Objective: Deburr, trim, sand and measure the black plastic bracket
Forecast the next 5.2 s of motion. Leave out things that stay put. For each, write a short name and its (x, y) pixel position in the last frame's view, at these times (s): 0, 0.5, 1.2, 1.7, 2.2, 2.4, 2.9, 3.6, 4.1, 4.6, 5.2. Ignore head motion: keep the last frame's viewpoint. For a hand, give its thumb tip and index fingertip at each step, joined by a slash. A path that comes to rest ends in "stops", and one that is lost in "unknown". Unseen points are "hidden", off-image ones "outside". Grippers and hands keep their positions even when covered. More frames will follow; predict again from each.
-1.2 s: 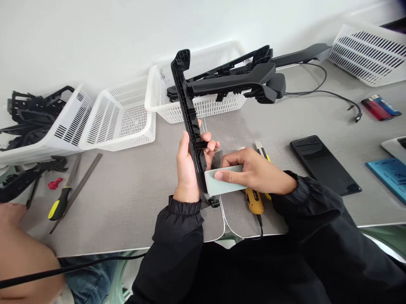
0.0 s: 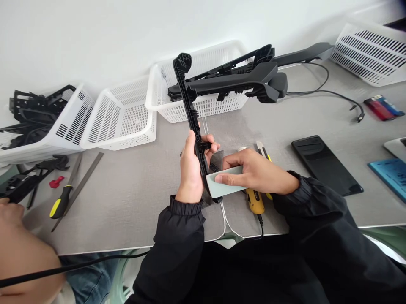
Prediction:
long black plastic bracket: (195, 131) (195, 132) (192, 131) (193, 134) (197, 128) (198, 126) (195, 134) (195, 134) (187, 135) (184, 136) (189, 134)
green and white sanding block: (226, 182) (227, 181) (230, 179) (230, 166) (228, 169) (228, 162) (228, 149) (219, 159) (230, 151) (225, 160) (224, 161)
left hand: (191, 128)/(202, 125) (193, 127)/(202, 126) (187, 128)/(201, 123) (187, 130)/(201, 123) (191, 130)/(205, 119) (192, 130)/(207, 120) (188, 130)/(203, 122) (190, 131)/(205, 124) (180, 130)/(192, 120) (178, 130)/(190, 124) (182, 130)/(193, 123)
right hand: (212, 179)/(235, 180) (211, 177)/(234, 180) (215, 175)/(238, 179) (216, 161)/(235, 170) (214, 159)/(234, 172) (216, 153)/(234, 167) (229, 152)/(238, 147) (220, 168)/(213, 162) (231, 163)/(223, 157) (230, 171)/(215, 168) (232, 172)/(215, 170)

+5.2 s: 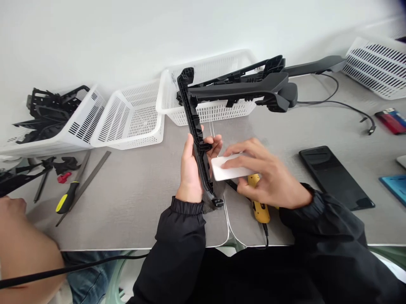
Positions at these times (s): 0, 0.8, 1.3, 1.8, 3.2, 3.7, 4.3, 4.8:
long black plastic bracket: (197, 138) (198, 138) (221, 154) (220, 157) (225, 171) (226, 182) (229, 195) (231, 202)
green and white sanding block: (232, 166) (235, 159) (242, 146) (237, 149) (244, 141) (254, 135) (254, 138) (252, 142)
left hand: (191, 133)/(202, 127) (194, 133)/(205, 126) (216, 132)/(233, 134) (211, 137)/(220, 130) (220, 135)/(233, 134) (225, 147)/(235, 142) (244, 165)/(244, 142) (246, 159)/(245, 145)
right hand: (239, 178)/(222, 175) (242, 171)/(227, 169) (243, 159)/(233, 149) (236, 160)/(227, 154) (245, 153)/(236, 144) (255, 149)/(249, 133) (258, 154)/(247, 148) (258, 155)/(245, 152)

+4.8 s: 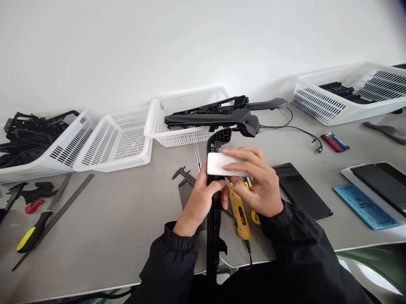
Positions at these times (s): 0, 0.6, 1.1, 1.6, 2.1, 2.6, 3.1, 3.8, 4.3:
long black plastic bracket: (214, 221) (213, 222) (210, 228) (213, 232) (212, 229) stops
green and white sanding block: (228, 165) (230, 160) (236, 152) (230, 160) (231, 159) (224, 164) (227, 161) (213, 180) (216, 177)
left hand: (226, 180)/(224, 167) (221, 175)/(220, 160) (219, 172)/(219, 163) (219, 172)/(220, 160) (207, 162)/(218, 169) (215, 168)/(221, 167) (217, 172)/(222, 160) (192, 164)/(201, 153) (192, 164)/(201, 151)
right hand: (235, 176)/(222, 174) (238, 171)/(226, 169) (239, 166)/(229, 157) (237, 170)/(227, 164) (230, 174)/(226, 160) (223, 175)/(223, 162) (225, 172)/(225, 160) (216, 191)/(213, 178) (219, 189)/(213, 176)

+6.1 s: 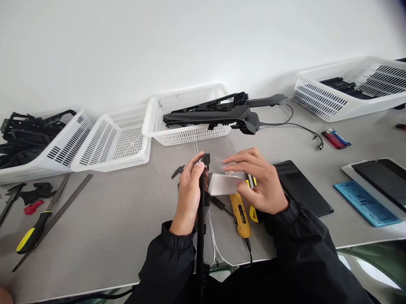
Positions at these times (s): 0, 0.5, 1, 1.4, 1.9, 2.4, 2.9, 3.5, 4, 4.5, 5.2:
long black plastic bracket: (201, 226) (207, 227) (205, 229) (208, 232) (206, 227) (212, 227) (217, 228) (217, 228) (217, 228) (197, 222) (174, 225)
green and white sanding block: (225, 184) (216, 184) (228, 176) (231, 173) (227, 181) (224, 185) (227, 179) (232, 176) (232, 176) (216, 176) (207, 174)
left hand: (204, 161)/(206, 153) (194, 159)/(202, 160) (209, 160)/(210, 159) (221, 165)/(216, 160) (207, 160)/(208, 154) (201, 161)/(211, 169) (202, 160)/(212, 180) (208, 161)/(219, 185) (212, 163)/(223, 184) (172, 154)/(187, 163) (170, 213)/(185, 206)
right hand: (233, 180)/(217, 172) (214, 192)/(208, 172) (234, 159)/(224, 162) (237, 155)/(233, 159) (231, 159)/(222, 161) (227, 163)/(224, 164) (230, 160)/(229, 161) (234, 155)/(234, 157) (235, 154)/(236, 157) (218, 169)/(219, 158) (210, 178)/(207, 180)

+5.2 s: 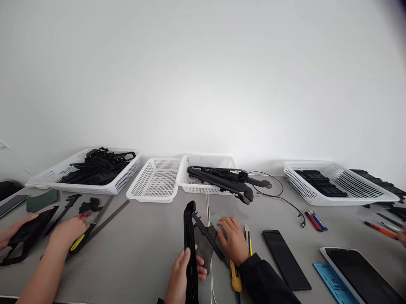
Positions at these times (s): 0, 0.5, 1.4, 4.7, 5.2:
long black plastic bracket: (190, 258) (192, 255) (180, 249) (178, 206) (185, 206)
yellow rotary tool: (235, 272) (235, 272) (235, 261) hidden hidden
left hand: (193, 245)/(198, 246) (202, 264)/(200, 264) (184, 243)/(183, 233) (180, 212)/(175, 200) (187, 216)/(182, 203)
right hand: (220, 227)/(217, 228) (227, 252)/(223, 248) (237, 259)/(237, 256) unknown

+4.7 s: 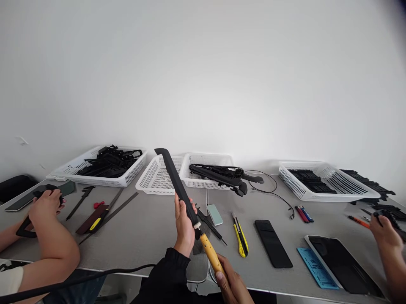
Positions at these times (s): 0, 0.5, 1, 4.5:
long black plastic bracket: (181, 194) (188, 194) (194, 197) (204, 235)
yellow rotary tool: hidden hidden (214, 249) (219, 263)
left hand: (183, 198)/(179, 190) (189, 202)/(185, 193) (193, 206)/(191, 199) (197, 228)/(194, 213)

